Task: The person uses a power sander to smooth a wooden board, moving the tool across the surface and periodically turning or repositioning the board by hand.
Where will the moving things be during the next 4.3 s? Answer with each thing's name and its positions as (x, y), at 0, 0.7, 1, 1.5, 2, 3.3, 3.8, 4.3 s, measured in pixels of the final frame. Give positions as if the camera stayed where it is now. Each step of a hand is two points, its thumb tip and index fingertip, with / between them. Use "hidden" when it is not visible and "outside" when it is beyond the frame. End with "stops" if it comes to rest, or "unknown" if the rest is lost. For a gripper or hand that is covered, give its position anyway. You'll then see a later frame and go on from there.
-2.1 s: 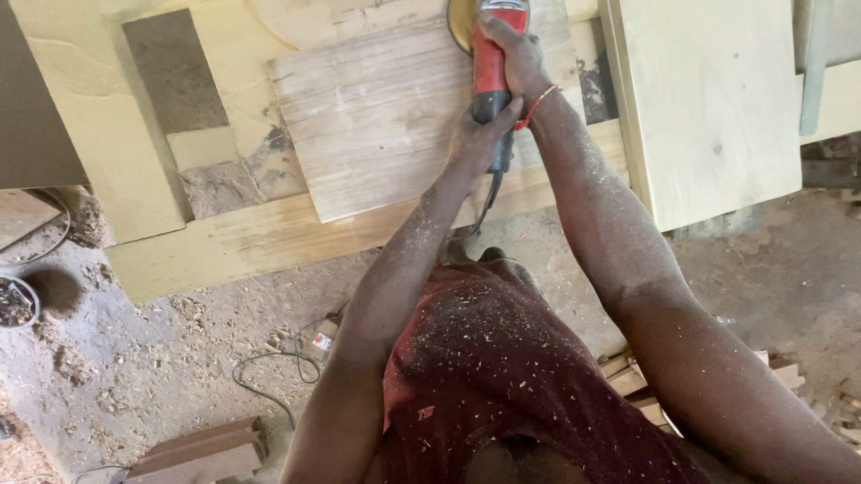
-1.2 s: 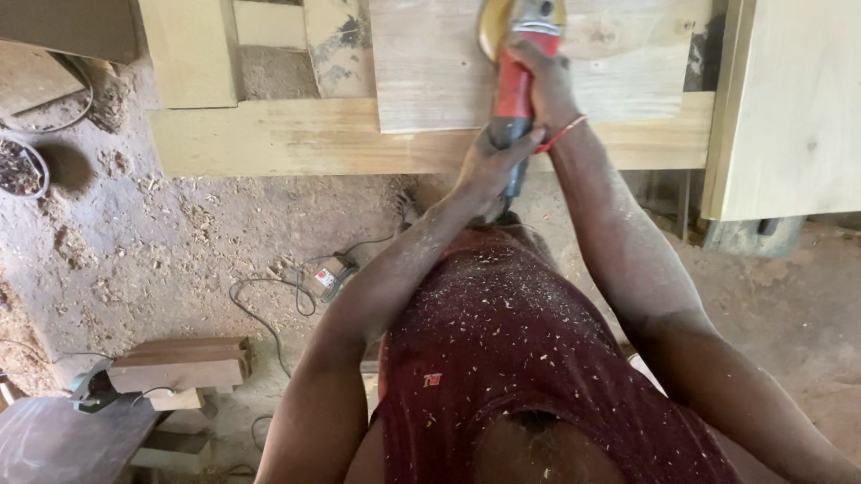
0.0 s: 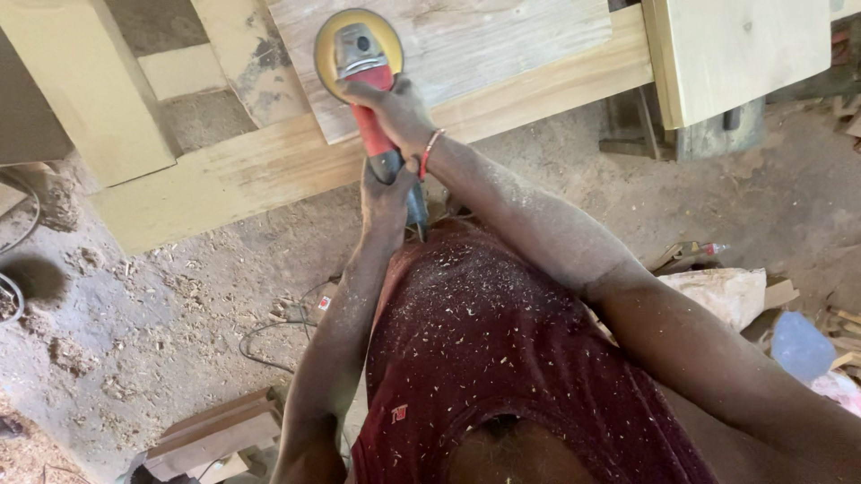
red power sander with yellow disc: (374, 118) (481, 79) (540, 55) (534, 87) (357, 162) (541, 101) (511, 108) (490, 114)
left hand: (418, 162)/(397, 155) (514, 134)/(493, 122) (568, 118)/(542, 105) (560, 150)/(545, 134) (404, 207)/(393, 192) (565, 152)/(545, 138) (532, 164)/(503, 153) (507, 169)/(485, 161)
right hand: (347, 88)/(353, 93) (472, 46)/(469, 48) (543, 18)/(542, 29) (540, 52)/(529, 61) (322, 147)/(358, 134) (542, 61)/(533, 70) (506, 79)/(498, 83) (491, 77)/(493, 91)

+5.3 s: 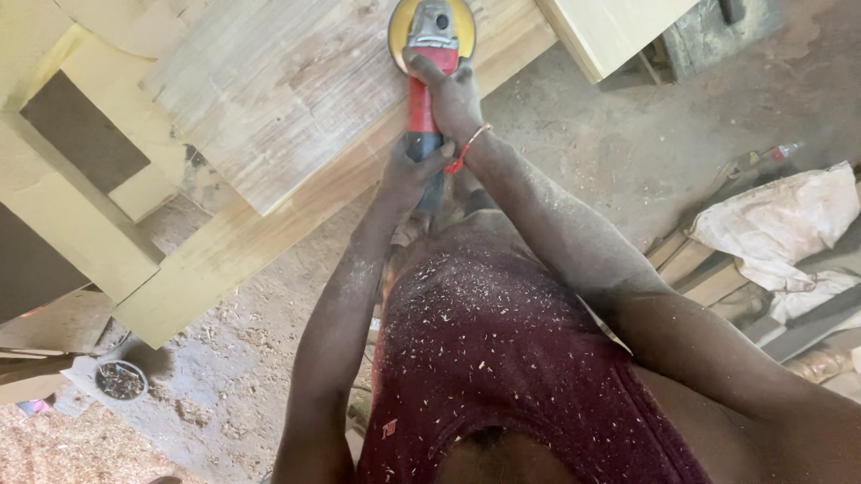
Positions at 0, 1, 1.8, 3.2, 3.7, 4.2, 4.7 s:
red power sander with yellow disc: (426, 94) (305, 150) (394, 59) (237, 116) (354, 9) (399, 38) (238, 155)
left hand: (453, 147)/(441, 135) (350, 188)/(346, 182) (440, 105)/(428, 98) (291, 142)/(297, 139) (411, 49)/(412, 52) (443, 97)/(440, 89) (298, 176)/(304, 171)
right hand: (411, 58)/(420, 69) (278, 135)/(298, 133) (369, 28)/(374, 33) (188, 104)/(215, 105) outside outside/(381, 1) (195, 149)/(210, 144)

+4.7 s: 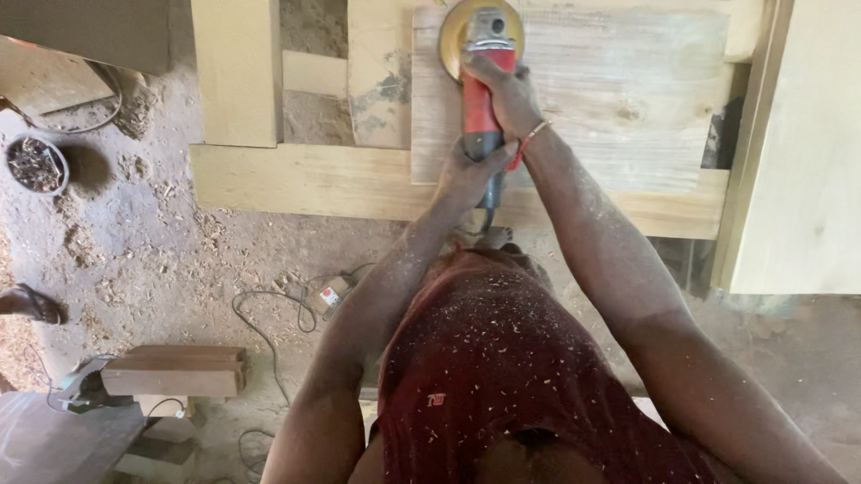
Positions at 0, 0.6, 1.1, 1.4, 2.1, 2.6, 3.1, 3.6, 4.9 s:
red power sander with yellow disc: (482, 94) (465, 126) (511, 149) (462, 170) (586, 160) (727, 173) (595, 180) (504, 180) (418, 177)
left hand: (515, 148)/(499, 146) (500, 176)/(483, 167) (532, 210)/(514, 190) (487, 224)/(477, 204) (589, 219)/(572, 201) (715, 235)/(687, 208) (588, 259)/(563, 197) (478, 280)/(471, 220) (401, 283)/(387, 232)
right hand: (471, 62)/(469, 68) (456, 94)/(454, 93) (520, 117)/(512, 119) (460, 144)/(461, 137) (582, 129)/(573, 131) (748, 141)/(717, 142) (590, 158)/(585, 147) (504, 164)/(500, 139) (416, 172)/(410, 132)

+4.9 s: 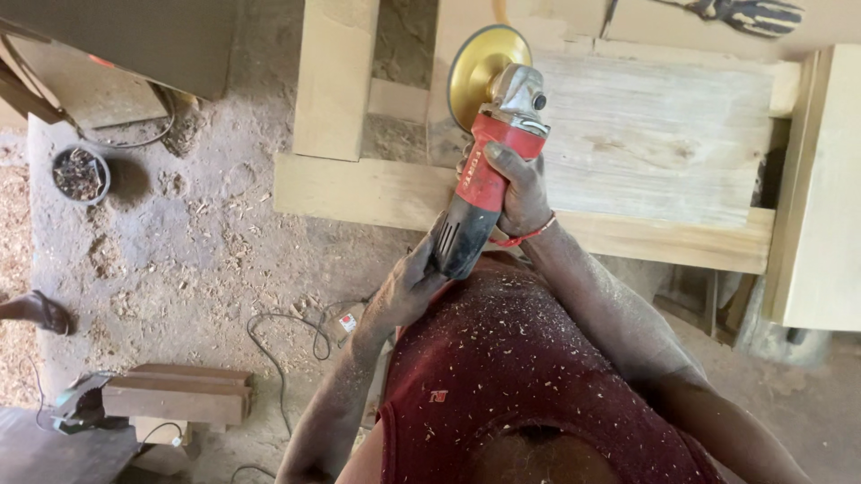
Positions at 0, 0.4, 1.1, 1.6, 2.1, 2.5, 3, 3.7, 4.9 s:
red power sander with yellow disc: (492, 159) (484, 172) (348, 151) (334, 119) (363, 110) (375, 115) (459, 108) stops
pale wooden board with knots: (635, 134) (635, 134) (635, 134) (635, 134) (635, 134) (635, 134) (670, 153) (642, 137) (658, 130)
left hand: (451, 271)/(443, 222) (444, 260)/(484, 228) (386, 205)/(371, 184) (366, 181)/(331, 168) (364, 177)/(326, 162) (362, 180)/(315, 156) (526, 163)/(496, 130) (520, 133)/(501, 125) (411, 113)/(446, 87)
right hand: (494, 151)/(484, 123) (488, 165)/(465, 137) (455, 181)/(458, 185) (608, 209)/(612, 209) (649, 219)/(655, 220) (716, 217)/(725, 219) (756, 173)/(781, 169) (766, 142)/(766, 152) outside

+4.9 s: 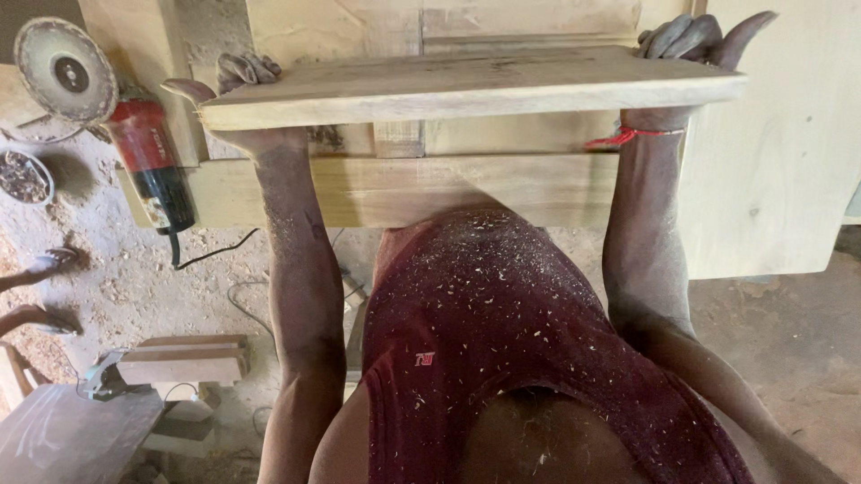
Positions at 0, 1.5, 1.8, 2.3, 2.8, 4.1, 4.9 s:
pale wooden board with knots: (464, 86) (452, 96) (446, 99) (446, 91) (435, 76) (494, 138) (488, 141)
left hand: (183, 105)/(219, 65) (318, 91)/(293, 51) (323, 90)/(289, 50) (319, 87)/(273, 80) (305, 64)/(287, 72) (393, 176)/(351, 135) (366, 203)/(329, 163)
right hand: (722, 36)/(766, 1) (597, 86)/(609, 47) (588, 75)/(605, 51) (584, 73)/(603, 46) (555, 90)/(600, 57) (520, 151)/(554, 117) (443, 177)/(463, 133)

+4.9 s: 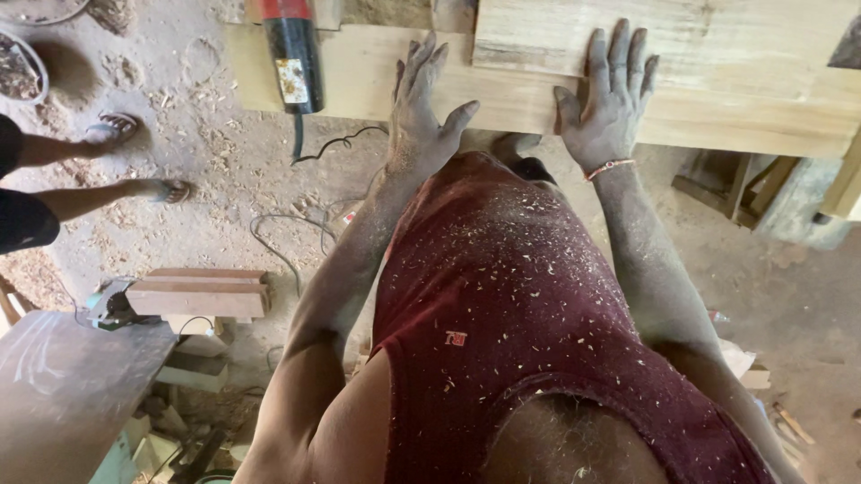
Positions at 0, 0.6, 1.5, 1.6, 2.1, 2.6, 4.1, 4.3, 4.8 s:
red power sander with yellow disc: (288, 24) (281, 5) (350, 46) (376, 57) (568, 94) (711, 109) (663, 19) (736, 28) outside
left hand: (475, 105)/(437, 50) (331, 38)/outside (375, 132)/(339, 92) (391, 144)/(359, 103) (519, 187)/(510, 120) (589, 160)/(581, 155) (617, 81)/(594, 102) (673, 84)/(646, 104) (740, 45)/(703, 75)
right hand: (560, 86)/(604, 27) (552, 84)/(583, 29) (546, 106)/(573, 52) (546, 110)/(574, 53) (578, 132)/(547, 101) (681, 136)/(646, 68) outside/(609, 0) (730, 1)/(684, 14) outside

